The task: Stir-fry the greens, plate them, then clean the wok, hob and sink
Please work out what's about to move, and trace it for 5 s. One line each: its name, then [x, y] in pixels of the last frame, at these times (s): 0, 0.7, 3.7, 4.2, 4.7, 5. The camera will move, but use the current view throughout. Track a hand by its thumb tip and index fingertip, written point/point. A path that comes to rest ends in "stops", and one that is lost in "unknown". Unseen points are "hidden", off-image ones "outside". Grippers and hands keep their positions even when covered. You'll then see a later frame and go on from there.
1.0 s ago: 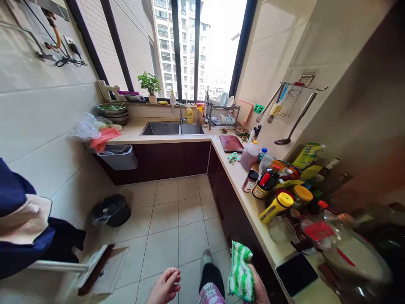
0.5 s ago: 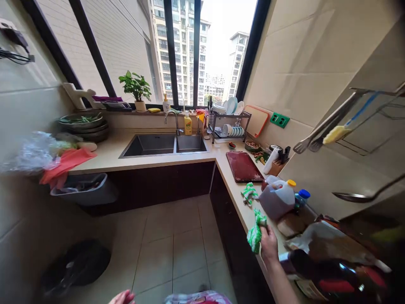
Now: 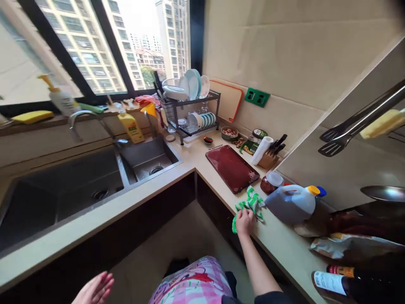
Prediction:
dark red wooden cutting board with metal handle: [231, 167] [232, 171] hidden hidden [47, 208] [69, 192]
green and white striped dishcloth: [239, 217] [243, 199] [218, 160] [181, 162] [128, 181] [123, 182]
left hand: [109, 246]/[115, 248] [217, 148]/[215, 148] unknown
right hand: [243, 211]/[242, 209] [243, 201]/[243, 204] [217, 167]/[219, 163] [182, 166]/[184, 163] [133, 194]/[127, 192] [132, 178]/[131, 178]

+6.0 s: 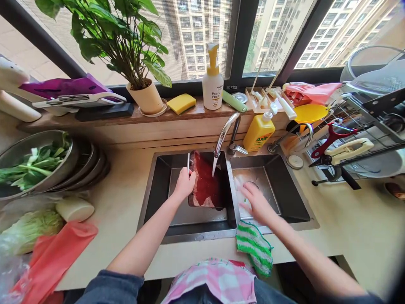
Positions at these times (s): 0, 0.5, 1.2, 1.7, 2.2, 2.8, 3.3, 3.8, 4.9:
dark red wooden cutting board with metal handle: [207, 182] [207, 183] [198, 185] [200, 184] [195, 187] [194, 182] [202, 178] [208, 181] [203, 192]
green and white striped dishcloth: [254, 247] [225, 196] [199, 171] [189, 177] [207, 197] [205, 186] [215, 172] [222, 194] [236, 209]
left hand: [192, 172]/[190, 175] [190, 173]/[189, 178] [183, 177]/[178, 179] [175, 177]/[174, 182] [174, 181]/[170, 184] [176, 177]/[173, 180] [186, 171]/[188, 173] [196, 170]/[196, 175] [183, 182]/[184, 189]
right hand: [240, 203]/[238, 188] [222, 200]/[220, 190] [195, 176]/[194, 169] [178, 184]/[178, 174] [198, 200]/[202, 192] [199, 187]/[201, 178] [214, 171]/[213, 167] [213, 183]/[212, 181] [234, 154]/[242, 144]

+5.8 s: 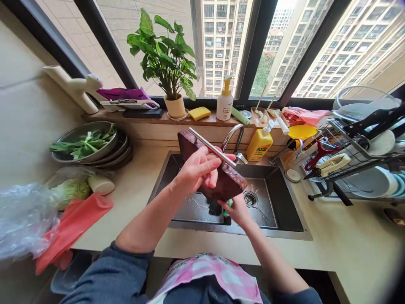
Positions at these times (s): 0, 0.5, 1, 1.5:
dark red wooden cutting board with metal handle: [212, 169] [261, 164] [262, 167] [256, 167]
left hand: [222, 160]/[221, 154] [303, 157]/[300, 153] [277, 136]/[282, 137] [260, 136]/[265, 133]
right hand: [221, 199]/[223, 184] [269, 187]/[269, 181] [269, 187]/[269, 182] [256, 199]/[257, 194]

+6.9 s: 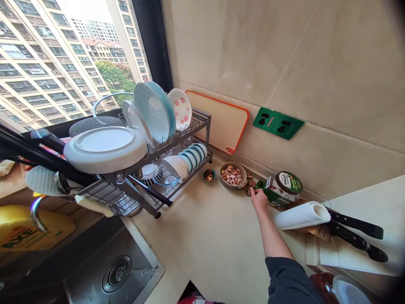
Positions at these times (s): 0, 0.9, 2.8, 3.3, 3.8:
right hand: [251, 188]/[253, 193] [144, 227]/[152, 217] unknown

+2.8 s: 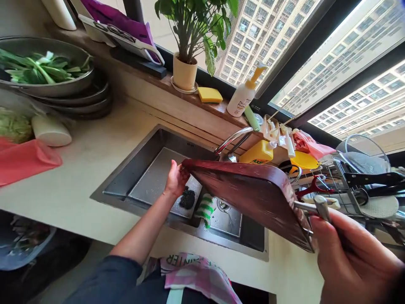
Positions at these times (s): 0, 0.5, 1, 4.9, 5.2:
dark red wooden cutting board with metal handle: [250, 196] [248, 188] [256, 242] hidden hidden
left hand: [172, 161]/[187, 164] [173, 164]/[186, 166] [194, 188]/[196, 201] [201, 242]/[194, 233] [157, 222]/[157, 215]

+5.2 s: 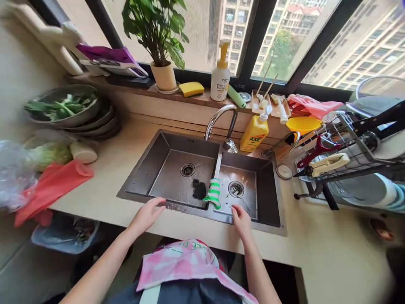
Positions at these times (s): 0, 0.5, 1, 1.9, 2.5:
green and white striped dishcloth: [213, 193] [212, 197] [212, 199] [220, 183] [261, 178]
left hand: [166, 205]/[167, 202] [188, 207]/[197, 198] [197, 174]/[197, 171] unknown
right hand: [233, 209]/[231, 207] [215, 209]/[213, 205] [218, 202]/[216, 192] [226, 184]/[224, 181] [267, 171]/[265, 168]

